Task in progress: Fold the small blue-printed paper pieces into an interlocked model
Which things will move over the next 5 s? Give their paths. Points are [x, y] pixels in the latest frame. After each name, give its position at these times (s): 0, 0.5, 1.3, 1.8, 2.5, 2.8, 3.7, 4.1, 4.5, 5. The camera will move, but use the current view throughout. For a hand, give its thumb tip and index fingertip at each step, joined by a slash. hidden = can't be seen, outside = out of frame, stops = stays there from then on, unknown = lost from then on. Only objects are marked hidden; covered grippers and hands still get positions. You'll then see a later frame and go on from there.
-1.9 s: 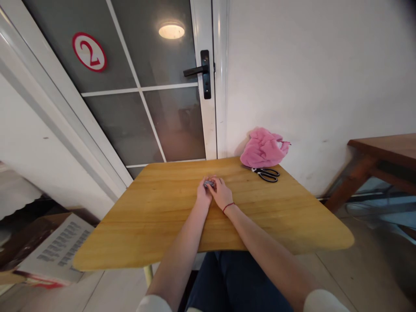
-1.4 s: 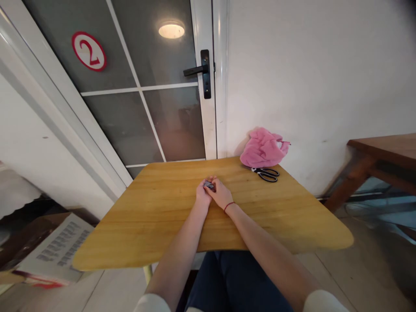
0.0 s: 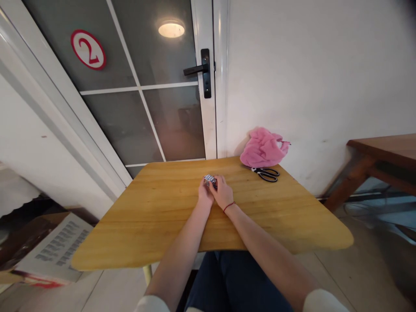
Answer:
left hand: [205, 177]/[210, 177] [201, 174]/[205, 173] [198, 174]/[202, 173] [205, 177]/[203, 173] [205, 174]/[207, 174] [209, 173]/[209, 170] [208, 171]/[211, 169] [214, 174]/[213, 170] [213, 173]/[211, 172] [212, 175]/[210, 175]
right hand: [210, 183]/[213, 179] [211, 185]/[211, 183] [209, 184]/[211, 185] [208, 185]/[210, 181] [210, 183]/[208, 180] [213, 177]/[212, 182] stops

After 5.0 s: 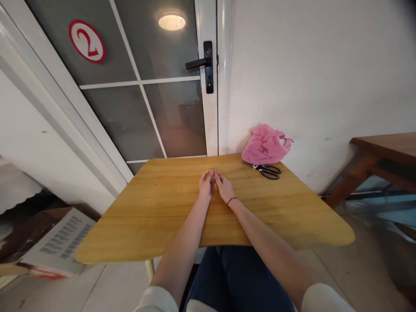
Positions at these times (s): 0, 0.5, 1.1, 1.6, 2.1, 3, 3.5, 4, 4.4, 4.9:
blue-printed paper bundle: [213, 178] [213, 174] [215, 174] [215, 175] [216, 177] [211, 176] [205, 179] [205, 178] [205, 180] [216, 181]
small blue-printed paper piece: hidden hidden hidden hidden hidden [217, 193] [214, 195] [213, 195] [217, 182] hidden
left hand: [213, 172]/[212, 172] [212, 168]/[214, 167] [214, 169]/[213, 167] [214, 170]/[215, 168] [218, 171]/[218, 169] [207, 171]/[210, 170] [199, 171]/[202, 169] [199, 169]/[203, 168] [201, 169]/[205, 169] [214, 174]/[216, 173]
right hand: [215, 175]/[214, 181] [215, 172]/[216, 181] [219, 169]/[218, 180] [216, 174]/[214, 175] [219, 175]/[216, 176] [215, 176]/[216, 179] [214, 197]/[213, 196] [214, 199]/[211, 194] [213, 181]/[213, 180] [218, 175]/[218, 174]

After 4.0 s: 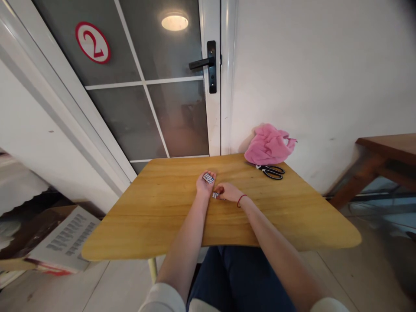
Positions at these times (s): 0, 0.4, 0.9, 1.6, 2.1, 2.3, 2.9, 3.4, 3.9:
blue-printed paper bundle: [208, 178] [208, 179] [219, 181] [216, 180] [212, 180] [210, 180] [215, 179] [209, 179] [214, 180]
small blue-printed paper piece: [215, 195] [219, 182] hidden hidden hidden hidden hidden hidden hidden
left hand: [202, 169]/[205, 167] [204, 169]/[208, 168] [216, 174]/[218, 172] [213, 174]/[214, 170] [204, 171]/[207, 170] [202, 171]/[205, 170] [210, 172]/[213, 170] [201, 170]/[204, 169] [209, 173]/[213, 172]
right hand: [217, 199]/[214, 194] [216, 181]/[216, 179] [221, 175]/[221, 173] [215, 182]/[216, 180] [214, 181]/[215, 182] stops

